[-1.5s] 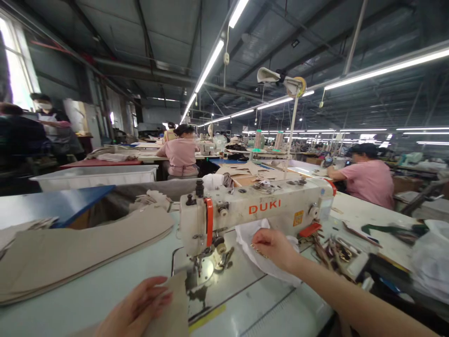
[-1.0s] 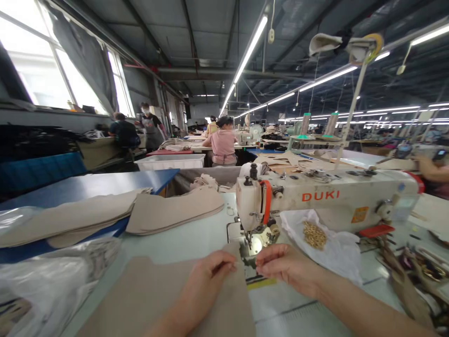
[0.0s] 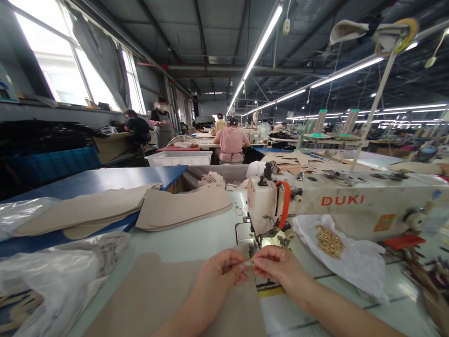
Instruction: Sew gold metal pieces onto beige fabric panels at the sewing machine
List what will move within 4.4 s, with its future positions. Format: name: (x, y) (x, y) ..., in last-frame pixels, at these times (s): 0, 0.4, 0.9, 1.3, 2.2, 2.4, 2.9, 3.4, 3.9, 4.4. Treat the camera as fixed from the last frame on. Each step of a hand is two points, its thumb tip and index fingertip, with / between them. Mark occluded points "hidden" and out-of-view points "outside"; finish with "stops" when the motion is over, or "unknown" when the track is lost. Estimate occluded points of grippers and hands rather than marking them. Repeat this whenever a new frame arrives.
small gold metal ring: (253, 261) (252, 268) (248, 277) (249, 273) (244, 284) (245, 282) (247, 277) stops
short beige fabric strip: (248, 263) (250, 270) (245, 277) (244, 273) (245, 285) (246, 282) (248, 277) (248, 271) stops
left hand: (246, 264)/(244, 266) (252, 272)/(243, 271) (252, 272)/(242, 270) (254, 273)/(246, 269) (242, 291)/(241, 284) (242, 288)/(238, 283) (250, 280)/(240, 275) (243, 276)/(238, 271) (247, 275)/(249, 280) (246, 276)/(248, 283)
right hand: (252, 260)/(253, 263) (252, 264)/(251, 270) (247, 277)/(249, 278) (251, 271)/(250, 273) (247, 288)/(253, 290) (249, 281)/(254, 289) (252, 278)/(254, 284) (253, 276)/(253, 275) (254, 278)/(252, 281) (255, 277)/(252, 282)

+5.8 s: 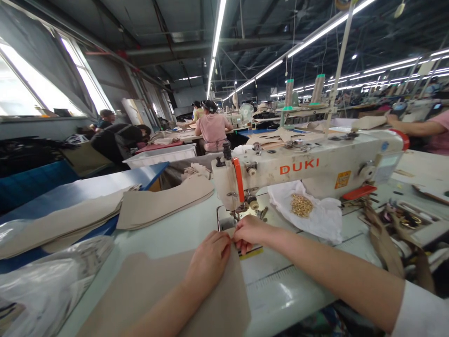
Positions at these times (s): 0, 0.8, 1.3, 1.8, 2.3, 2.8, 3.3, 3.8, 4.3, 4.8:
beige fabric panel: (172, 296) (172, 296) (173, 292) (171, 294) (170, 294) (171, 295) (170, 296) (169, 297) (184, 278) (186, 272)
left hand: (228, 244)/(234, 251) (228, 243)/(232, 249) (230, 245)/(232, 251) (232, 241)/(234, 248) (234, 240)/(235, 247) (233, 240)/(235, 247) (232, 242)/(236, 246) (229, 243)/(235, 244) (236, 229)/(241, 230) (236, 225)/(241, 226)
right hand: (232, 243)/(235, 242) (252, 264)/(243, 262) (237, 269)/(237, 267) (237, 271)/(236, 271) (237, 272)/(237, 271) (237, 271)/(237, 269) (237, 258)/(235, 256) (237, 257)/(237, 257) (245, 242)/(243, 241) (245, 238)/(241, 237)

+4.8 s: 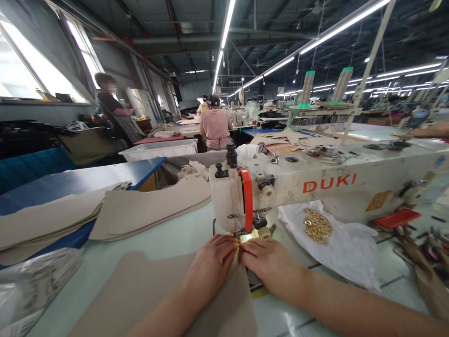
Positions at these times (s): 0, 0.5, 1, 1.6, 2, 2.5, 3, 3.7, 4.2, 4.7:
beige fabric panel: (172, 297) (171, 296) (172, 301) (164, 317) (167, 307) (169, 305) (163, 310) outside outside outside
left hand: (237, 248)/(242, 250) (237, 248)/(243, 250) (236, 246)/(242, 251) (232, 258)/(241, 250) (232, 259)/(241, 249) (232, 256)/(241, 246) (232, 256)/(242, 252) (204, 310)/(220, 288) (211, 286)/(220, 288) (210, 290)/(219, 287)
right hand: (247, 266)/(242, 264) (246, 265)/(242, 264) (245, 265)/(242, 264) (246, 282)/(244, 279) (245, 280)/(246, 278) (246, 273)/(245, 274) (248, 268)/(238, 277) (225, 310)/(229, 312) (233, 312)/(232, 304) (231, 307)/(231, 306)

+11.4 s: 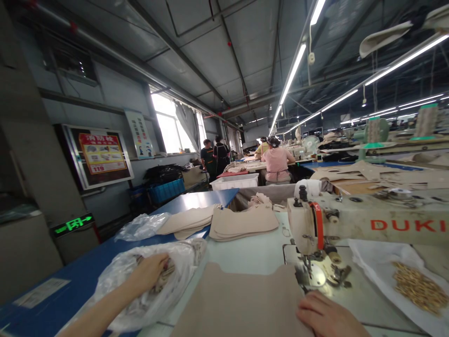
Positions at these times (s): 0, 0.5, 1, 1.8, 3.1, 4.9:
beige fabric panel: (242, 305) (242, 305) (240, 302) (237, 296) stops
short beige fabric strip: hidden (157, 255) (281, 287) (300, 291) (298, 280) (298, 281)
left hand: (165, 260)/(166, 271) (151, 253)/(162, 250) (270, 293)/(281, 276) (292, 290)/(300, 295) (301, 282)/(298, 291) (302, 283)/(298, 291)
right hand: (311, 322)/(298, 326) (313, 324)/(298, 328) (319, 318)/(294, 305) (308, 293)/(306, 300) (392, 276)/(388, 266) (386, 273)/(383, 271)

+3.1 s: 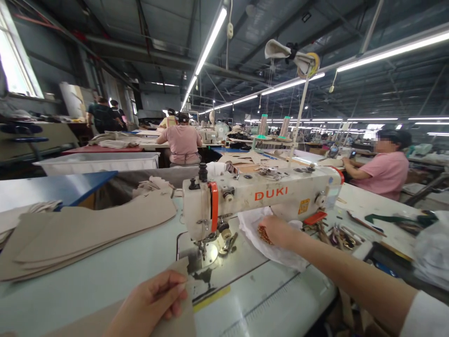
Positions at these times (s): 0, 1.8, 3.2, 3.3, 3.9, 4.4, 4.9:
small gold metal ring: hidden (270, 243) (192, 280) (191, 280) (192, 279) (191, 281) (185, 290)
left hand: (189, 286)/(185, 298) (190, 288)/(186, 297) (171, 296)/(175, 299) (170, 295)/(174, 299) (175, 305)/(182, 308) (175, 308)/(183, 310) (184, 289)/(178, 297)
right hand: (260, 236)/(259, 228) (259, 237)/(257, 235) (189, 285)/(188, 282) (189, 286)/(188, 281) (189, 284)/(187, 279) (191, 283)/(186, 284) (187, 291)/(187, 294)

